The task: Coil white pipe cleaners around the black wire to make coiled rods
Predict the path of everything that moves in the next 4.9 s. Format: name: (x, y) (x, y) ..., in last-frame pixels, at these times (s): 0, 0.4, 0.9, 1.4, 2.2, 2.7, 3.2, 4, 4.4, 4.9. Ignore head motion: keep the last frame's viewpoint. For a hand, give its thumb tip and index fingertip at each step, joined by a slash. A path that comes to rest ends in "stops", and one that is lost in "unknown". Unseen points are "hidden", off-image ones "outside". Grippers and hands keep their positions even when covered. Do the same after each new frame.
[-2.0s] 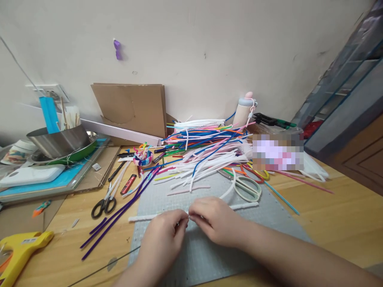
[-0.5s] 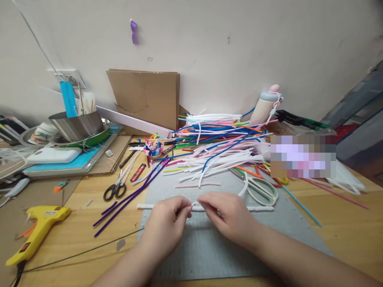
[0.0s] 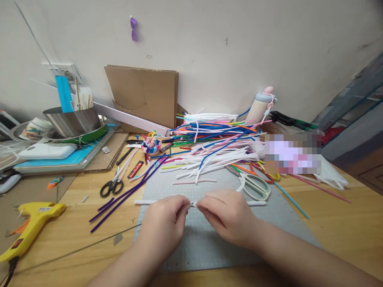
black wire: (108, 238) (118, 232) (114, 235) (121, 231) (123, 233) (118, 231) (114, 234) (124, 224) (130, 210) (128, 216)
white pipe cleaner: (240, 187) (237, 184) (241, 187) (234, 189) (237, 195) (241, 196) (195, 200) (199, 210) (202, 217) (196, 208)
left hand: (186, 206)/(190, 212) (191, 213)/(194, 222) (188, 211)/(194, 213) (190, 211)/(195, 214) (190, 210)/(195, 216) (188, 208)/(192, 213) (184, 205)/(189, 208) (188, 212)/(192, 216) (189, 217)/(193, 226) (186, 208)/(190, 211)
right hand: (202, 210)/(198, 211) (203, 206)/(197, 209) (204, 217)/(200, 219) (201, 211)/(198, 218) (208, 221)/(197, 206) (205, 217)/(195, 212) (204, 207)/(198, 206) (203, 217)/(197, 219) (204, 215)/(203, 218) (201, 219)/(201, 226)

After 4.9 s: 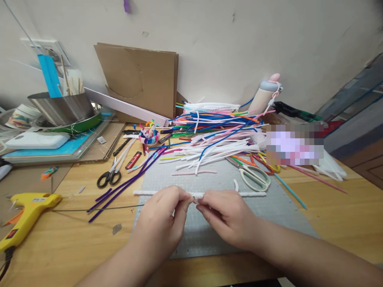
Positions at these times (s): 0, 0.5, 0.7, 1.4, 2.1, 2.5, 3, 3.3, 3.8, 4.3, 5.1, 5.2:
black wire: (124, 207) (128, 194) (116, 196) (116, 195) (109, 206) (108, 205) (108, 206) (109, 208) (108, 210) (115, 207) (111, 203) (111, 205)
white pipe cleaner: (197, 199) (200, 202) (204, 203) (205, 205) (199, 203) (201, 206) (206, 197) (209, 197) (211, 197) (219, 207) (213, 202) (213, 201)
left hand: (186, 199)/(190, 202) (188, 204)/(195, 209) (190, 205)/(197, 208) (190, 204)/(197, 208) (189, 202)/(195, 204) (191, 205)/(197, 207) (190, 201)/(196, 194) (190, 198)/(193, 196) (191, 203)/(192, 208) (191, 212)/(201, 211) (191, 206)/(198, 207) (189, 207)/(197, 205)
right hand: (202, 210)/(201, 217) (207, 205)/(201, 204) (201, 199)/(198, 203) (201, 201)/(199, 208) (205, 213)/(202, 211) (204, 207)/(201, 204) (207, 199)/(202, 196) (213, 196)/(206, 192) (214, 207)/(210, 208) (211, 198)/(208, 201) (213, 194)/(204, 191) (213, 191)/(202, 191)

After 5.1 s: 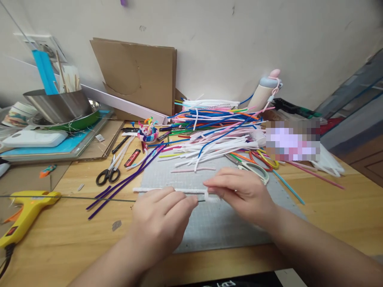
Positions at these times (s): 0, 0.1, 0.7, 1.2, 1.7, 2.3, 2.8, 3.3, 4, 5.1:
black wire: (109, 199) (109, 201) (110, 198) (103, 205) (110, 203) (129, 196) (115, 196) (128, 203) (123, 193) (111, 201)
white pipe cleaner: (211, 198) (211, 197) (208, 198) (200, 189) (208, 194) (211, 204) (199, 200) (203, 188) (209, 208) (202, 190)
left hand: (189, 202)/(197, 203) (187, 203)/(195, 201) (191, 203)/(197, 205) (184, 193)/(187, 194) (190, 198)/(195, 199) (195, 206)/(199, 209) (189, 200)/(193, 205) (186, 194)/(192, 194) (193, 206)/(191, 215) (184, 193)/(184, 200)
right hand: (212, 190)/(203, 187) (211, 187)/(200, 187) (210, 191)/(202, 188) (204, 206)/(196, 200) (198, 200)/(197, 205) (202, 195)/(199, 196) (205, 203)/(197, 200) (201, 201)/(194, 203) (205, 196)/(200, 194) (200, 214)/(194, 212)

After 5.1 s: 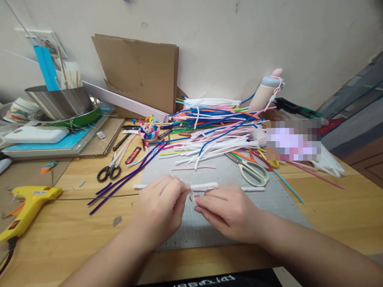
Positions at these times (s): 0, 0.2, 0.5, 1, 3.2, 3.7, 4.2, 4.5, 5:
black wire: (113, 196) (120, 192) (144, 192) (138, 195) (116, 196) (116, 197) (117, 196) (116, 197) (114, 198)
white pipe cleaner: (202, 187) (199, 195) (216, 212) (213, 196) (208, 189) (208, 190) stops
left hand: (185, 190)/(185, 196) (188, 197)/(189, 205) (196, 209)/(200, 216) (191, 198)/(199, 197) (190, 193)/(193, 194) (190, 194)/(194, 195) stops
right hand: (200, 211)/(194, 209) (206, 206)/(198, 201) (200, 198)/(197, 203) (201, 187)/(195, 188) unknown

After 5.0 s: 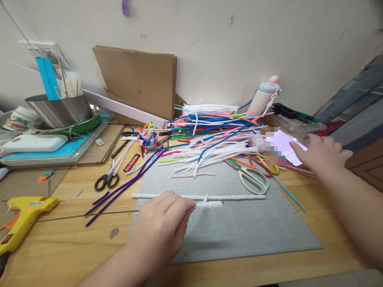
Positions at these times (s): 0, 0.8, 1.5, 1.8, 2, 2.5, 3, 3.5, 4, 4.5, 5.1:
black wire: (111, 212) (110, 193) (143, 122) (168, 174) (168, 194) (85, 247) (153, 259) (195, 164) (157, 115) (140, 139) (168, 168)
white pipe cleaner: (208, 204) (196, 209) (206, 204) (202, 203) (202, 205) (199, 202) (203, 193) (208, 162) (213, 179) (192, 187) (205, 201)
left hand: (189, 209)/(194, 209) (191, 208)/(194, 210) (203, 211)/(206, 206) (198, 213)/(202, 215) (199, 216)/(201, 219) (192, 200)/(194, 204) (179, 186)/(188, 189) unknown
right hand: (291, 138)/(307, 135) (195, 208)/(201, 219) (210, 203)/(211, 211) (204, 195)/(205, 205) (207, 207)/(201, 209) (215, 203)/(204, 202) (217, 197)/(216, 204) (219, 176)/(217, 182) (218, 198)/(219, 202) (212, 192)/(212, 201) (207, 190)/(200, 193)

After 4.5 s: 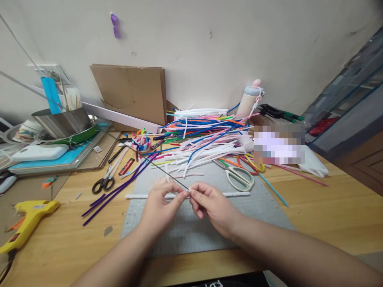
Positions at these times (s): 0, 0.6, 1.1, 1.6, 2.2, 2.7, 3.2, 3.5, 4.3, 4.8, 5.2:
black wire: (126, 146) (153, 170) (114, 172) (109, 141) (124, 115) (150, 165) (108, 174) (126, 190) (110, 153) (126, 141) (127, 158)
white pipe cleaner: (174, 186) (185, 198) (162, 199) (192, 176) (167, 191) (176, 194) (172, 191) (169, 193) (173, 192) (173, 202) (177, 201)
left hand: (187, 191)/(184, 195) (185, 201)/(194, 195) (187, 210)/(193, 188) (181, 194)/(188, 178) (185, 192)/(183, 197) (189, 196)/(187, 193) (189, 195)/(181, 199) (188, 194)/(187, 195) (186, 196)/(186, 198) (188, 197)/(187, 194) (185, 196)/(188, 197)
right hand: (189, 189)/(191, 198) (188, 188)/(184, 191) (188, 191)/(186, 197) (189, 195)/(191, 202) (190, 191)/(191, 200) (189, 188)/(187, 193) (185, 195)/(188, 203) (183, 200)/(180, 209) (190, 199)/(191, 207) (190, 189)/(190, 194) (188, 191)/(186, 192)

